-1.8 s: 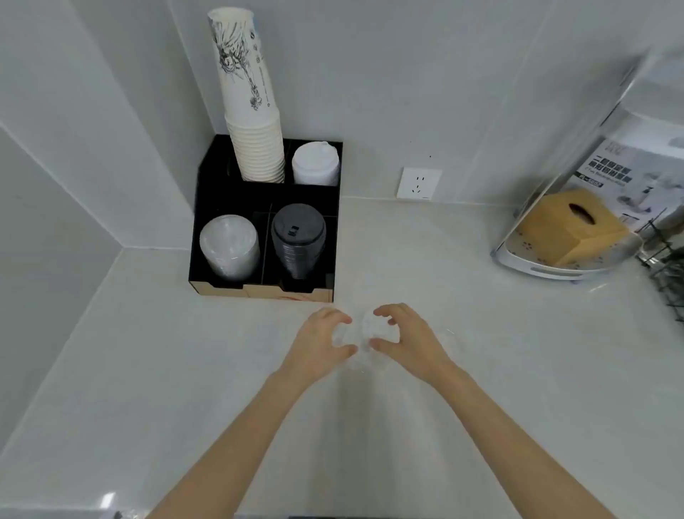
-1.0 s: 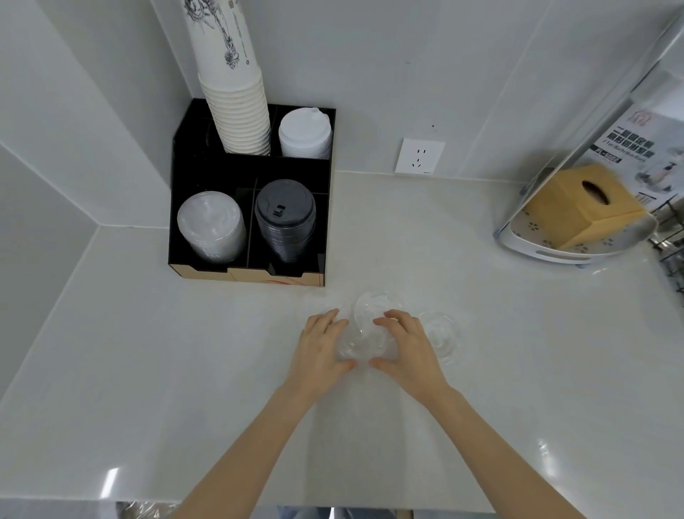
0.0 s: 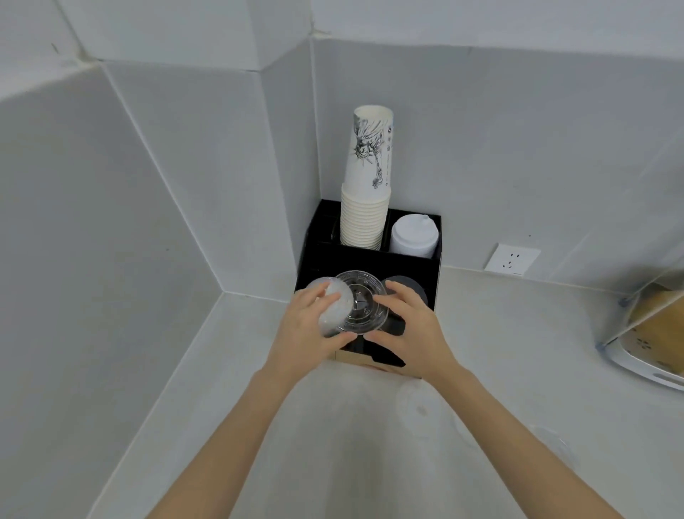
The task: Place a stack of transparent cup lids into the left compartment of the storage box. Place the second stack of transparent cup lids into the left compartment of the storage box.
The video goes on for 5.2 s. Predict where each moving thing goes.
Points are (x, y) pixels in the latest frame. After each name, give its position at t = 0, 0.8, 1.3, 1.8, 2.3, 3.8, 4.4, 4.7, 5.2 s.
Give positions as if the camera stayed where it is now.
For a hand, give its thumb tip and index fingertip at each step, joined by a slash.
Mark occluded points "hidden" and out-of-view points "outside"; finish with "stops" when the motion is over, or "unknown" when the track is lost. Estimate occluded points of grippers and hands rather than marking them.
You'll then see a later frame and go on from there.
transparent cup lid stack: (358, 302) (325, 293) (321, 295) (322, 297) (328, 303) (328, 303) hidden hidden hidden
transparent cup lid stack: (420, 408) (420, 408) (420, 408) (420, 408) (420, 408) (382, 362) (326, 299) stops
left hand: (354, 337)/(339, 296) (327, 319)/(317, 287) (321, 320)/(311, 290) (324, 325)/(314, 298) (409, 402)/(400, 380) (377, 398)/(369, 357) (321, 329)/(308, 292) (320, 319)/(307, 286) (323, 321)/(313, 291)
right hand: (366, 335)/(371, 297) (331, 317)/(339, 294) (333, 320)/(336, 295) (346, 328)/(348, 300) (437, 392)/(433, 375) (387, 397)/(398, 361) (333, 326)/(341, 303) (328, 316)/(338, 297) (331, 317)/(339, 296)

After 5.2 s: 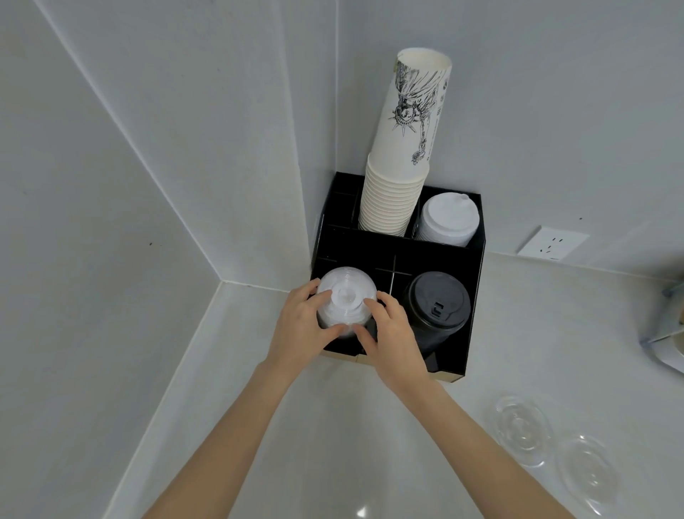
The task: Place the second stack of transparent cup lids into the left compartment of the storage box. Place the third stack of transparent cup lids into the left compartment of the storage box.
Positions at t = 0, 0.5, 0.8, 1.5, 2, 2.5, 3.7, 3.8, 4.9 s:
transparent cup lid stack: (522, 429) (522, 429) (522, 429) (522, 432) (514, 428) (510, 397) (347, 293) stops
left hand: (346, 327)/(333, 290) (357, 323)/(340, 294) (429, 348)/(416, 325) (524, 457)/(508, 416) (523, 463)/(507, 417) (519, 439)/(509, 391) (344, 326)/(332, 283) (344, 326)/(332, 285) (369, 330)/(354, 293)
right hand: (357, 323)/(365, 296) (361, 344)/(374, 297) (434, 364)/(447, 325) (540, 467)/(553, 422) (535, 469)/(543, 431) (532, 440)/(541, 401) (354, 324)/(368, 294) (352, 324)/(367, 296) (377, 340)/(379, 306)

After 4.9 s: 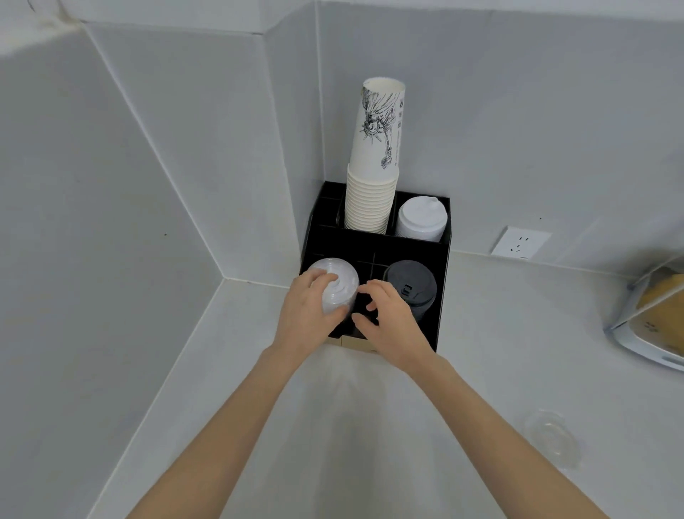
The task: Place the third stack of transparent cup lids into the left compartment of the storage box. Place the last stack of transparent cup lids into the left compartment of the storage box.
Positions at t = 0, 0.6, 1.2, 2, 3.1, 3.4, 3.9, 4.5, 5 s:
transparent cup lid stack: (553, 439) (560, 444) (566, 448) (552, 430) (376, 314) (348, 302) (345, 309) (339, 309) (332, 284)
left hand: (347, 306)/(335, 275) (494, 362)/(488, 342) (559, 471)/(539, 426) (544, 458)/(532, 414) (347, 340)/(354, 309) (321, 302)/(325, 291) (330, 318)/(328, 314) (322, 308)/(329, 317) (323, 311)/(308, 262)
right hand: (353, 313)/(356, 286) (518, 367)/(522, 341) (574, 476)/(584, 438) (558, 466)/(565, 427) (378, 349)/(389, 311) (349, 329)/(359, 298) (345, 341)/(361, 277) (337, 344)/(351, 290) (343, 313)/(351, 281)

